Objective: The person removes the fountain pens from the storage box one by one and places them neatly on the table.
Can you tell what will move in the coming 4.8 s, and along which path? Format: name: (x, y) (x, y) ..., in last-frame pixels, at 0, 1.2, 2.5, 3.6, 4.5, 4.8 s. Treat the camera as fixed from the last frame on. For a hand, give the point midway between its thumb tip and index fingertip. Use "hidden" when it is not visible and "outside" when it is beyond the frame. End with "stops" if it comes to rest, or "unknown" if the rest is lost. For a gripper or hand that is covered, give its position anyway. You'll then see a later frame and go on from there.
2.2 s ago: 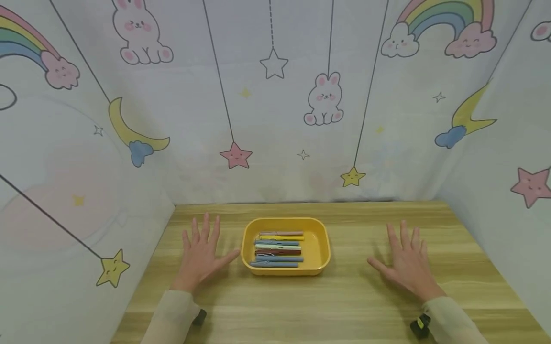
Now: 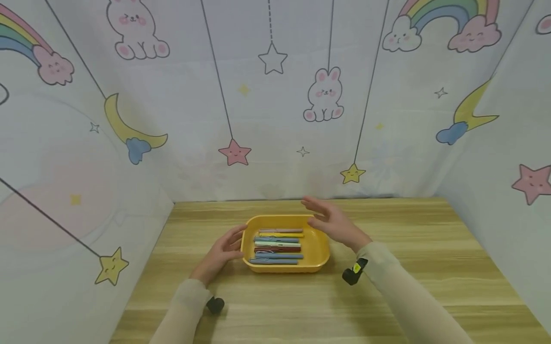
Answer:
right hand: (299, 208) (282, 226) (290, 228) (289, 233) (287, 222) (289, 220)

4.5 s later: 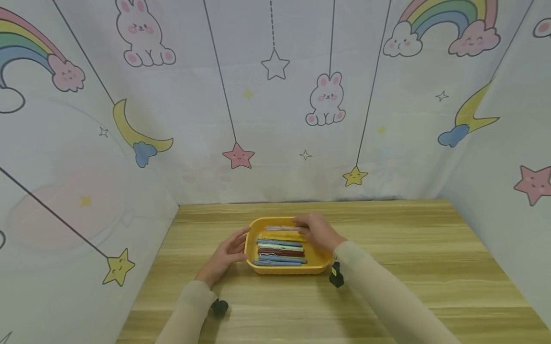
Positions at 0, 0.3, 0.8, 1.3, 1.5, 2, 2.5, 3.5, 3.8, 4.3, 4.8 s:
pale pink fountain pen: (285, 228) (287, 229) (292, 225) (303, 218) (311, 217) (331, 215) (352, 217) (358, 230) stops
right hand: (290, 224) (292, 222) (297, 217) (310, 215) (317, 214) (336, 213) (353, 215) (360, 227) stops

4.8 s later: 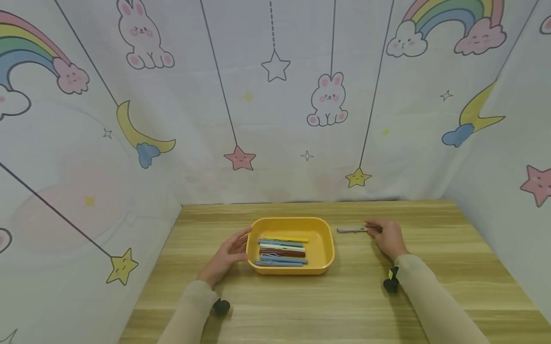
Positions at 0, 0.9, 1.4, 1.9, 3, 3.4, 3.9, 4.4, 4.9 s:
right hand: (360, 224) (351, 219) (329, 213) (306, 214) (288, 225) (289, 231) (291, 234) stops

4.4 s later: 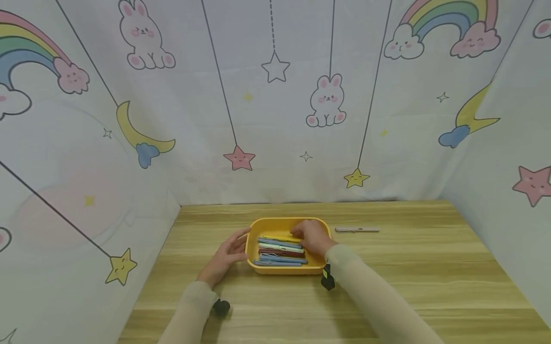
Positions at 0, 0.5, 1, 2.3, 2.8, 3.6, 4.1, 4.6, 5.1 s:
yellow fountain pen: (285, 239) (286, 239) (287, 236) (290, 225) (300, 222) (328, 219) (345, 221) (354, 226) (357, 235)
right hand: (290, 237) (290, 236) (291, 233) (293, 222) (304, 219) (331, 217) (348, 219) (356, 224) (359, 232)

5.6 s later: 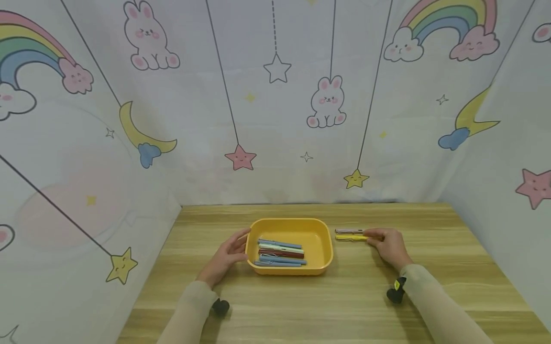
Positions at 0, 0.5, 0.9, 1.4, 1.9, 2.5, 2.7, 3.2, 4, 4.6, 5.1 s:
right hand: (359, 234) (359, 235) (358, 235) (359, 234) (354, 226) (335, 221) (329, 220) (314, 218) (291, 223) (287, 226) (284, 231)

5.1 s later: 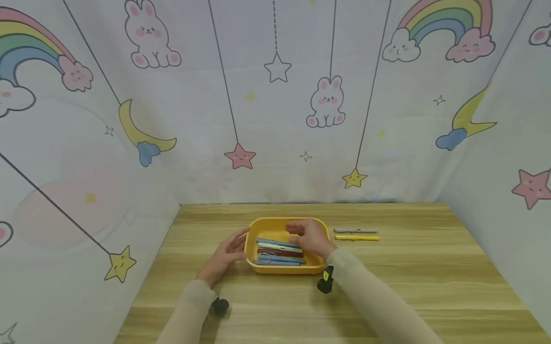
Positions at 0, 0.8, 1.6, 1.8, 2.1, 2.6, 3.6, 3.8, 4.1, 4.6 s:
blue fountain pen: (279, 243) (279, 243) (280, 240) (281, 241) (281, 241) (281, 242) (282, 239) (281, 235) (283, 234) (285, 232)
right hand: (283, 231) (283, 239) (283, 242) (284, 242) (284, 242) (284, 241) (286, 236) (286, 235) (288, 233) (290, 230)

